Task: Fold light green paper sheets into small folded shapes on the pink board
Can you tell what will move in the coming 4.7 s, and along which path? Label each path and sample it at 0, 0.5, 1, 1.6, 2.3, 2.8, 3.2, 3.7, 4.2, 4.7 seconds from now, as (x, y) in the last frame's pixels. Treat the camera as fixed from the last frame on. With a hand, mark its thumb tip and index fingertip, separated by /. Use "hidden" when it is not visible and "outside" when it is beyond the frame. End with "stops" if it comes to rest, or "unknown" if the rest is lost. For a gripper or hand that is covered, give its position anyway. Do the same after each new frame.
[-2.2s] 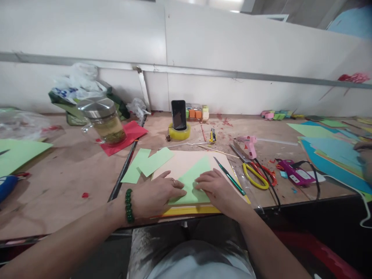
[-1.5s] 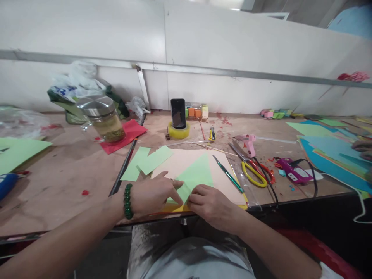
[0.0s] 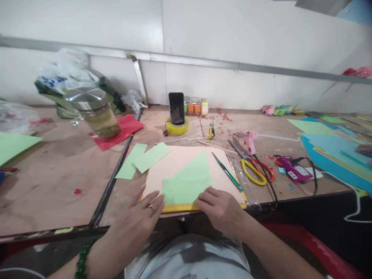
light green square paper sheet: (185, 191) (184, 192) (185, 191) (181, 189) (190, 195) (187, 185) (186, 183) (185, 184) (186, 185) (184, 180)
left hand: (150, 214)/(167, 205) (162, 213)/(172, 202) (151, 207)/(163, 198) (168, 210)/(182, 203) (163, 201)/(179, 196) (171, 194)/(166, 206) (175, 194)/(180, 182) (179, 206)/(181, 195) (162, 209)/(164, 203) (171, 205)/(185, 198)
right hand: (200, 204)/(194, 208) (192, 211)/(188, 207) (218, 205)/(207, 209) (216, 197)/(220, 186) (213, 201)/(200, 198) (205, 187)/(199, 176) (201, 180)/(201, 172) (205, 192)/(199, 193) (223, 188)/(212, 189) (220, 192)/(230, 174)

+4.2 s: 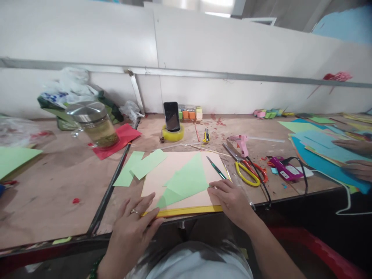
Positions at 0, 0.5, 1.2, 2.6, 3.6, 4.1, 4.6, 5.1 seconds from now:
light green square paper sheet: (183, 189) (179, 184) (185, 194) (184, 182) (187, 201) (183, 194) (180, 189) (180, 188)
left hand: (158, 213)/(161, 208) (167, 208)/(179, 200) (172, 214)/(180, 205) (169, 201)/(169, 195) (157, 209)/(173, 202) (164, 209)/(171, 213) (169, 202)/(176, 191) (189, 219)/(183, 199)
right hand: (218, 190)/(208, 192) (214, 194)/(221, 175) (217, 202)/(201, 201) (212, 190)/(203, 192) (208, 199)/(194, 199) (201, 195)/(192, 197) (198, 185)/(193, 175) (191, 201)/(183, 205)

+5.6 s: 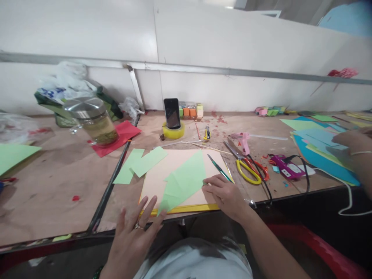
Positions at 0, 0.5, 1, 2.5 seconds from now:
light green square paper sheet: (180, 191) (181, 190) (181, 195) (190, 187)
left hand: (163, 225)/(166, 211) (162, 202)/(160, 194) (180, 230)/(188, 232) (173, 185)/(170, 189)
right hand: (211, 187)/(203, 191) (212, 188)/(203, 191) (215, 203)/(210, 201) (200, 197)/(202, 196)

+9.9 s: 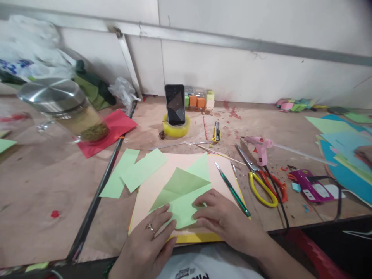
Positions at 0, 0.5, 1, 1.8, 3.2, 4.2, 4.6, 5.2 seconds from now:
left hand: (168, 231)/(177, 225) (165, 230)/(174, 227) (169, 228)/(180, 219) (171, 227)/(180, 222) (176, 220)/(186, 211) (177, 234)/(186, 226) stops
right hand: (197, 219)/(193, 223) (191, 201)/(195, 207) (190, 199)/(195, 207) (191, 204)/(194, 204) (211, 206)/(207, 200) (208, 220)/(198, 227) (193, 203)/(196, 207) (188, 200)/(195, 202)

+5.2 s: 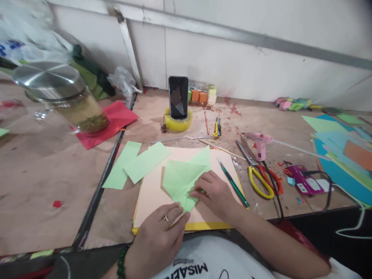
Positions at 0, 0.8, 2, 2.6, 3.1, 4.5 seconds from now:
light green paper triangle: (202, 157) (202, 157) (202, 157) (214, 162) stops
left hand: (181, 221)/(191, 216) (183, 224)/(192, 213) (183, 229)/(191, 217) (187, 233)/(193, 212) (188, 229)/(188, 213) (186, 220)/(185, 212)
right hand: (190, 191)/(197, 194) (189, 190)/(195, 192) (196, 199)/(199, 165) (211, 189)/(203, 180) (175, 200)/(175, 193) (208, 184)/(188, 179)

